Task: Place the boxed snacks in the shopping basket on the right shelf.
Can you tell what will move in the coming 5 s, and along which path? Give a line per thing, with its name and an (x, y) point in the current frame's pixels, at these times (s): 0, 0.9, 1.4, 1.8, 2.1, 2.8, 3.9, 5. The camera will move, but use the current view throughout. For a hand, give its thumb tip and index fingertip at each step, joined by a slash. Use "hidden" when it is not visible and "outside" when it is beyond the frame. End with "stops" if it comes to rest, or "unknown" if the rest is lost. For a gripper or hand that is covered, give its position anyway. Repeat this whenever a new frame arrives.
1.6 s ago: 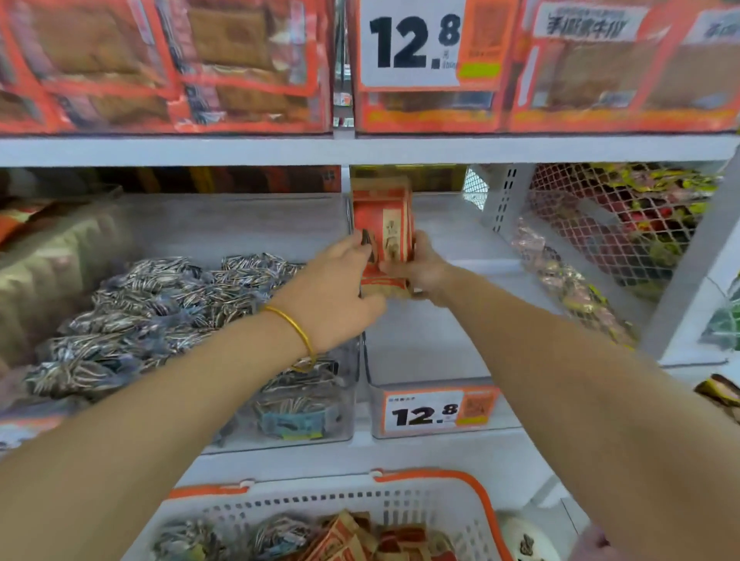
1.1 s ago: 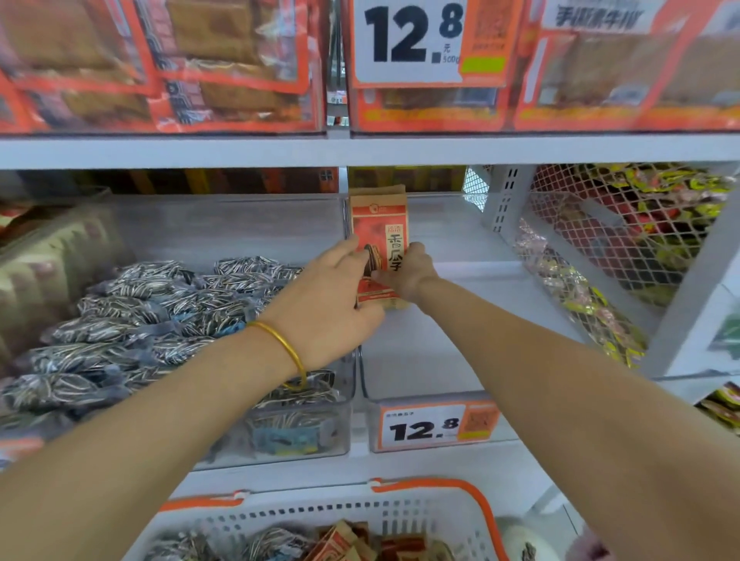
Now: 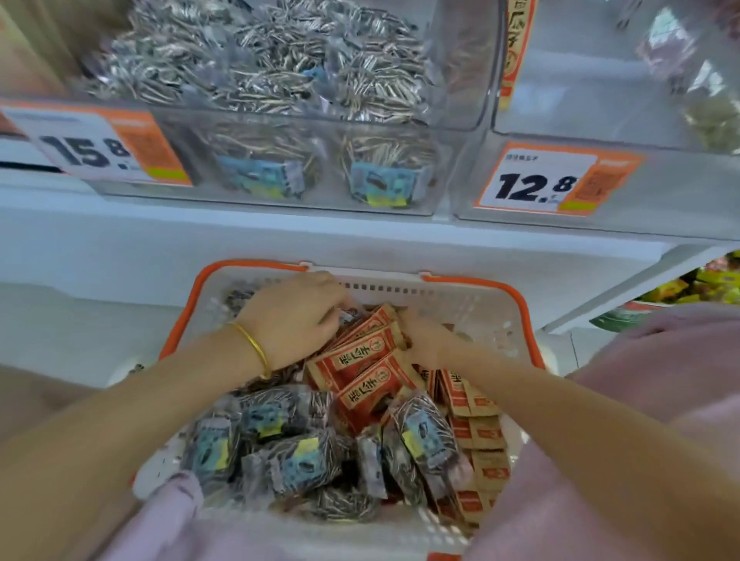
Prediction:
red and tan sunflower seed packets: (358, 349) (380, 335) (386, 327) (381, 338) (393, 337) (580, 39) (502, 15) (499, 13)
left hand: (342, 302)/(359, 299) (340, 367)/(321, 320) (357, 306)/(359, 287) (349, 300)/(347, 291) (399, 276)/(380, 273) outside (519, 20)/outside (517, 22)/outside
right hand: (401, 348)/(402, 337) (432, 317)/(430, 314) (449, 348)/(427, 329) (430, 371)/(421, 343) (434, 394)/(481, 275) (584, 26)/(566, 56) (455, 81)/(523, 15) (484, 55)/(531, 25)

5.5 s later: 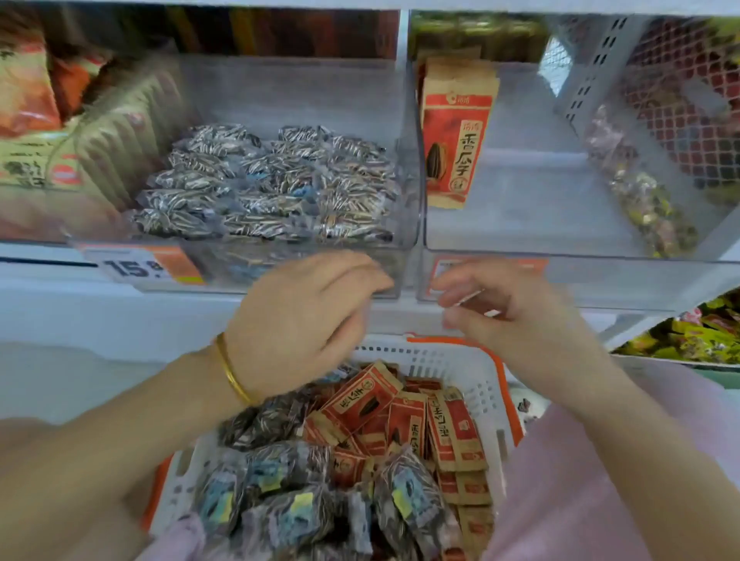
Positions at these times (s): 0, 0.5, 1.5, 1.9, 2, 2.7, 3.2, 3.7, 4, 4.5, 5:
red and tan sunflower seed packets: (362, 399) (343, 410) (333, 396) (326, 395) (321, 394) (390, 408) (539, 147) (454, 170) (453, 169) (456, 184) (456, 184)
left hand: (369, 279)/(388, 259) (298, 375)/(301, 376) (325, 383)/(329, 373) (322, 372)/(330, 365) (319, 368)/(324, 360) (391, 405)/(386, 372) (461, 179)/(440, 122) (439, 192)/(443, 135) (442, 192)/(442, 133) (428, 237)/(433, 172) (357, 399)/(369, 394)
right hand: (447, 297)/(436, 275) (356, 406)/(338, 391) (397, 385)/(402, 375) (404, 391)/(402, 397) (401, 379)/(400, 385) (402, 400)/(411, 357) (528, 180)/(523, 159) (447, 196)/(478, 157) (436, 202)/(471, 171) (498, 206)/(534, 147) (422, 444)/(432, 424)

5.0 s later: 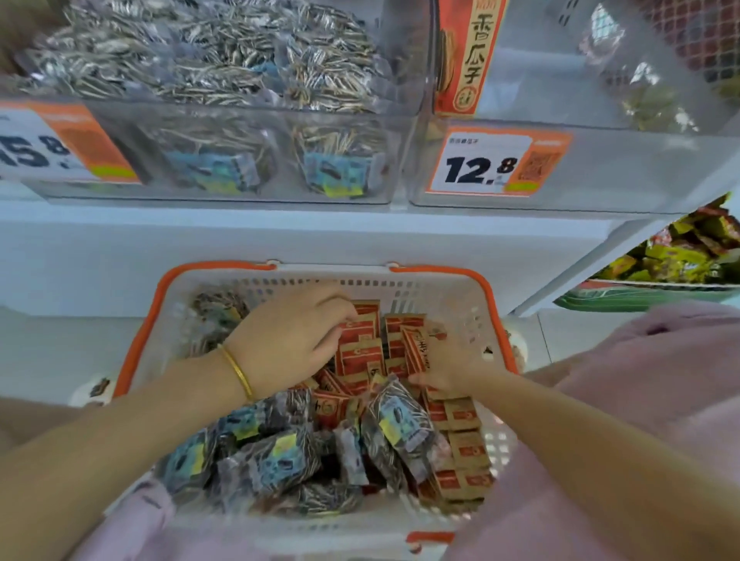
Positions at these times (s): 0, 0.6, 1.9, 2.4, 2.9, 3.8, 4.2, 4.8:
red and tan sunflower seed packets: (428, 359) (431, 360) (456, 262) outside (463, 56) (471, 72) stops
red and tan sunflower seed packets: (460, 445) (460, 445) (460, 445) (460, 445) (460, 445) (460, 445) (440, 449) (440, 452)
left hand: (346, 320)/(357, 316) (349, 340)/(357, 336) (460, 256)/(439, 237) (476, 66)/outside (462, 90)/outside (373, 340)/(393, 316) (385, 361)/(406, 339) (384, 357)/(407, 336)
right hand: (410, 374)/(419, 355) (439, 429)/(407, 362) (453, 304)/(415, 267) (506, 46)/outside (446, 112)/(453, 93) unknown

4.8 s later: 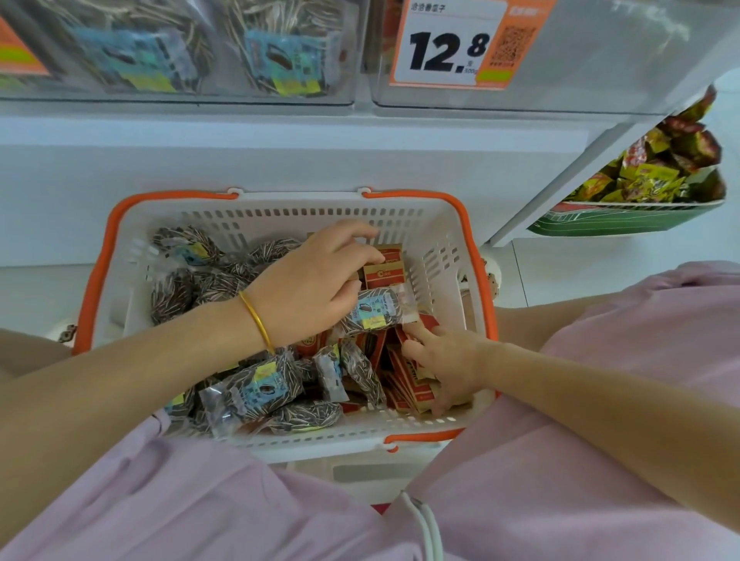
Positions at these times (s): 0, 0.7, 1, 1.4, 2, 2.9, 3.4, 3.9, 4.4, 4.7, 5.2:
red and tan sunflower seed packets: (414, 364) (409, 338) (427, 310) (366, 276) (433, 121) outside outside outside stops
red and tan sunflower seed packets: (385, 268) (385, 268) (385, 268) (385, 268) (385, 268) (385, 268) (385, 268) (385, 268) (379, 268) (373, 277) (385, 240)
left hand: (356, 276)/(379, 254) (360, 273)/(382, 252) (366, 277)/(384, 248) (390, 279)/(386, 239) (449, 64)/(430, 55) outside outside (311, 231)/(322, 234) (305, 251)/(317, 256) (309, 251)/(322, 258) (380, 273)/(353, 179)
right hand: (429, 414)/(400, 349) (434, 347)/(414, 314) (433, 283)/(436, 283) (405, 192)/(405, 193) (409, 183)/(440, 102) outside outside (416, 241)/(410, 244) (379, 275)/(379, 268) (380, 272)/(387, 271) (409, 206)/(422, 213)

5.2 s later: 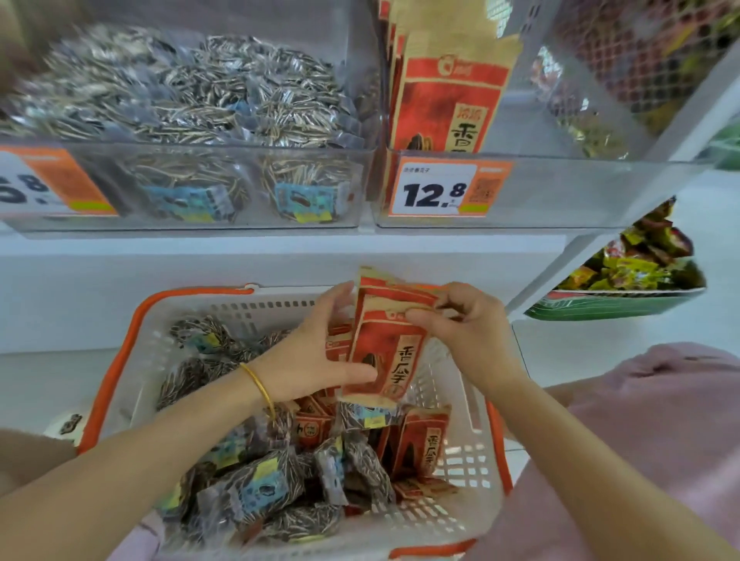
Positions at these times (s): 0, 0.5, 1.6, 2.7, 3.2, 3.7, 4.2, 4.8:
red and tan sunflower seed packets: (386, 341) (458, 310) (474, 10) hidden hidden hidden hidden outside
red and tan sunflower seed packets: (419, 442) (419, 442) (419, 442) (419, 442) (403, 451) (410, 429) (366, 365) (624, 110)
left hand: (383, 372)/(358, 283) (444, 300)/(439, 263) outside (359, 378)/(364, 371) (365, 381)/(370, 381) (408, 429)/(403, 362) (375, 341)/(378, 314) (563, 10)/outside
right hand: (408, 310)/(420, 317) (420, 360)/(475, 228) (445, 69)/(472, 51) (417, 441)/(412, 393) (425, 448)/(415, 425) (419, 383)/(431, 387) (440, 312)/(397, 338) (634, 118)/(632, 96)

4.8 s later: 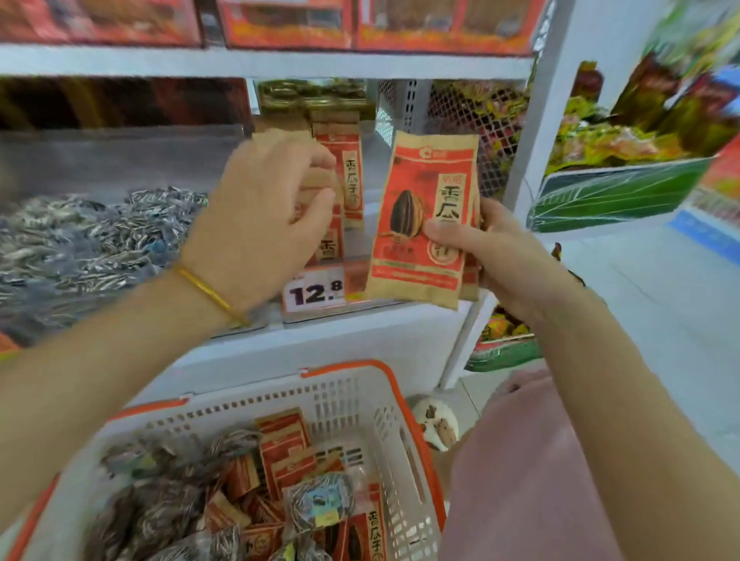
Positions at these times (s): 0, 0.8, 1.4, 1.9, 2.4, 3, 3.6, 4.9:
red and tan sunflower seed packets: (423, 220) (345, 180) (345, 180) (347, 189) hidden hidden hidden hidden
red and tan sunflower seed packet: hidden hidden hidden hidden hidden (294, 500) (302, 514) (199, 462)
red and tan sunflower seed packet: (364, 530) (364, 530) (364, 530) (364, 530) (364, 530) (364, 530) (364, 530) (328, 492)
left hand: (330, 185)/(333, 164) (336, 171)/(338, 158) (337, 170)/(337, 158) (312, 183)/(314, 159) (252, 463)/(262, 463) (239, 466)/(250, 469) (238, 472)/(249, 466) (233, 419)/(230, 410)
right hand: (421, 228)/(428, 209) (341, 202)/(362, 176) (340, 222)/(367, 199) (355, 208)/(375, 181) (358, 472)/(351, 459) (312, 445)/(309, 447) (331, 497)/(323, 477) (318, 450)/(316, 443)

